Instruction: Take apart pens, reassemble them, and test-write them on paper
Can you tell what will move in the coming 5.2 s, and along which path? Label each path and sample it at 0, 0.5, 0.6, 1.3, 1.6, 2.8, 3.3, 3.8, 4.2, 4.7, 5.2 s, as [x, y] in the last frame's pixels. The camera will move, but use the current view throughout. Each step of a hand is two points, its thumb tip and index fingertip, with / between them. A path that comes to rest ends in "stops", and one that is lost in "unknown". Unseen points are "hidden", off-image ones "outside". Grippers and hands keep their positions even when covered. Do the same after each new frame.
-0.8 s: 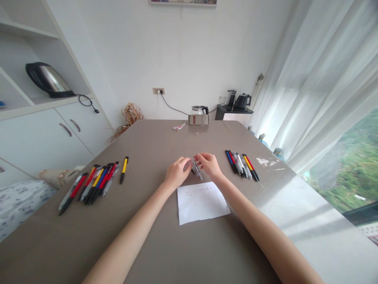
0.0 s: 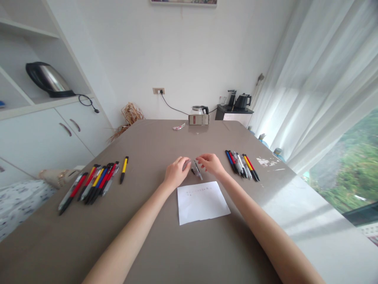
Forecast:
thin ink refill: [198, 168] [197, 167] [197, 167] [196, 154] [195, 150] [194, 157] [189, 155] [186, 156] [188, 161] [188, 159] [185, 154]
clear pen upper barrel: [195, 168] [195, 168] [195, 168] [195, 168] [195, 168] [195, 168] [195, 168] [196, 168] [196, 168] [199, 166] [189, 162]
left hand: [190, 164]/[191, 162] [188, 162]/[190, 160] [188, 161]/[189, 160] [183, 159]/[186, 157] [183, 160]/[187, 157] [187, 164]/[190, 160] [184, 162]/[187, 158] [184, 162]/[184, 160] [183, 165]/[184, 163] [186, 162]/[188, 161] [189, 158]/[189, 161]
right hand: [199, 159]/[197, 163] [202, 178]/[203, 178] [204, 178]/[205, 179] [209, 159]/[207, 159] [212, 149]/[207, 148] [209, 153]/[203, 151] [200, 159]/[197, 158] [193, 172]/[193, 172] [197, 166]/[199, 165] [205, 170]/[204, 170] [192, 163]/[189, 164]

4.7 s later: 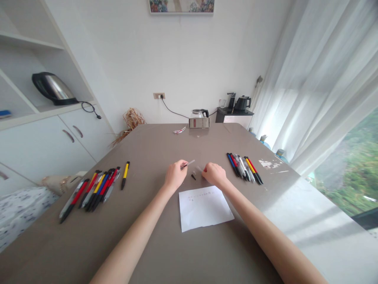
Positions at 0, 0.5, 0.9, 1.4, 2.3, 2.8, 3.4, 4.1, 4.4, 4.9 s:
clear pen: [184, 166] [182, 165] [183, 165] [188, 168] [184, 164] [184, 165] [189, 166] [187, 163] [185, 161] [181, 157]
thin ink refill: [190, 163] [186, 158] [187, 160] [193, 163] [189, 159] [189, 159] [195, 161] [192, 157] [189, 154] [187, 154]
clear pen upper barrel: [200, 170] [191, 166] [188, 174] [189, 178] [186, 176] [187, 176] [192, 177] [192, 173] [194, 168] [201, 153]
small black pen clicker: [193, 177] [193, 177] [193, 177] [193, 177] [193, 177] [193, 175] [199, 156] hidden hidden hidden
left hand: [188, 166]/[189, 165] [190, 162]/[191, 165] [190, 165]/[190, 163] [196, 168]/[198, 164] [191, 165]/[192, 162] [191, 164]/[192, 161] [198, 166]/[199, 163] [196, 162]/[194, 161] [195, 159]/[192, 157] [189, 160]/[182, 160]
right hand: [206, 174]/[206, 174] [193, 168]/[190, 168] [197, 174]/[194, 173] [200, 160]/[198, 159] [201, 167]/[198, 168] [196, 175]/[193, 175] [202, 157]/[200, 156] [198, 161]/[196, 158] [194, 170]/[192, 160] [209, 158]/[205, 155]

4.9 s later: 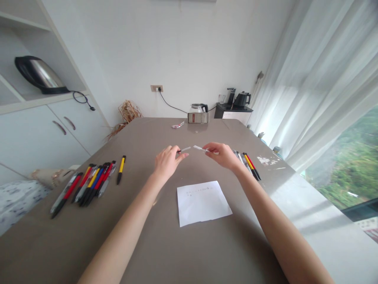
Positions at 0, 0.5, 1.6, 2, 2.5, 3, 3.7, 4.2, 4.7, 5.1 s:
clear pen: [180, 151] [190, 155] [194, 155] [194, 154] [196, 156] [194, 154] [195, 156] [193, 156] [193, 156] [197, 152]
left hand: [187, 155]/[180, 154] [192, 162]/[184, 158] [188, 156]/[187, 160] [189, 157]/[188, 159] [190, 158]/[189, 159] [191, 159]/[188, 156] [190, 157]/[188, 162] [190, 162]/[185, 159] [188, 160]/[185, 158] [193, 158]/[194, 150]
right hand: [209, 154]/[204, 150] [206, 156]/[199, 154] [203, 155]/[202, 151] [203, 155]/[202, 149] [204, 149]/[207, 162] [203, 154]/[204, 158] [202, 155]/[202, 155] [200, 158]/[199, 154] [198, 153]/[202, 160] [203, 144]/[206, 155]

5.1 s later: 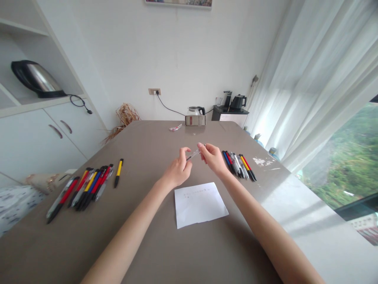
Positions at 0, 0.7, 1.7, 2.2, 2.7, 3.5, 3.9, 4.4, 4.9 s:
clear pen: [194, 155] [203, 154] [210, 182] [207, 181] [207, 180] [206, 181] [210, 184] [208, 180] [208, 180]
left hand: [190, 161]/[191, 153] [189, 166]/[190, 155] [211, 239]/[212, 216] [221, 266]/[213, 217] [230, 268]/[212, 217] [230, 269]/[211, 217] [230, 265]/[211, 216] stops
right hand: [199, 147]/[202, 157] [196, 155]/[194, 160] [192, 188]/[199, 192] [193, 190]/[198, 193] [192, 189]/[198, 193] [193, 190]/[198, 193] [192, 188]/[195, 189] [193, 189]/[199, 193] [193, 190]/[199, 193]

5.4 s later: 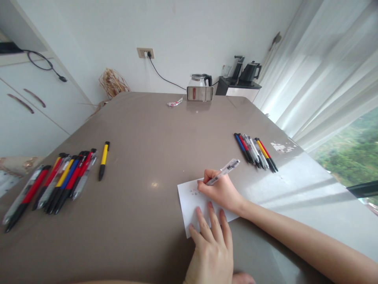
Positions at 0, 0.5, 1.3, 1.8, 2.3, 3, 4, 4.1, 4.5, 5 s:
clear pen: [222, 173] [222, 173] [224, 172] [223, 172] [223, 171] [231, 169] [242, 172] [247, 170] [241, 169] [240, 167]
right hand: [203, 184]/[210, 188] [204, 185]/[211, 188] [203, 184]/[210, 188] [203, 184]/[211, 188] [204, 184]/[211, 188] [204, 179]/[212, 185] [235, 156]/[226, 139] [233, 156]/[225, 142] [229, 158]/[228, 137] [230, 152]/[225, 144]

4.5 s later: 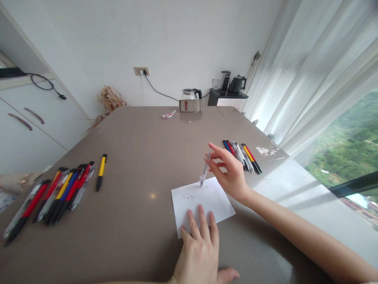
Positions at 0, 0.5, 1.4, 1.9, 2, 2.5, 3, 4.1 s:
clear pen: [206, 170] [208, 169] [228, 147] [228, 150] stops
yellow and black pen: [102, 171] [102, 171] [102, 171] [102, 171] [102, 171] [112, 161] [119, 154] [200, 164]
black pen top cap: [105, 155] [105, 155] [105, 155] [105, 155] [105, 155] [114, 153] [121, 151] [220, 156]
left hand: [237, 271]/[213, 215] [235, 272]/[213, 215] [238, 272]/[212, 214] [240, 276]/[213, 216] [239, 266]/[213, 212] [121, 153]/[108, 158] [121, 161]/[118, 162] [189, 172]/[184, 175]
right hand: [211, 163]/[209, 146] [212, 158]/[209, 151] [226, 164]/[227, 165] [226, 162]/[227, 163] [225, 161]/[225, 162] [217, 167]/[214, 165] [216, 166]/[213, 164] [212, 154]/[209, 166]

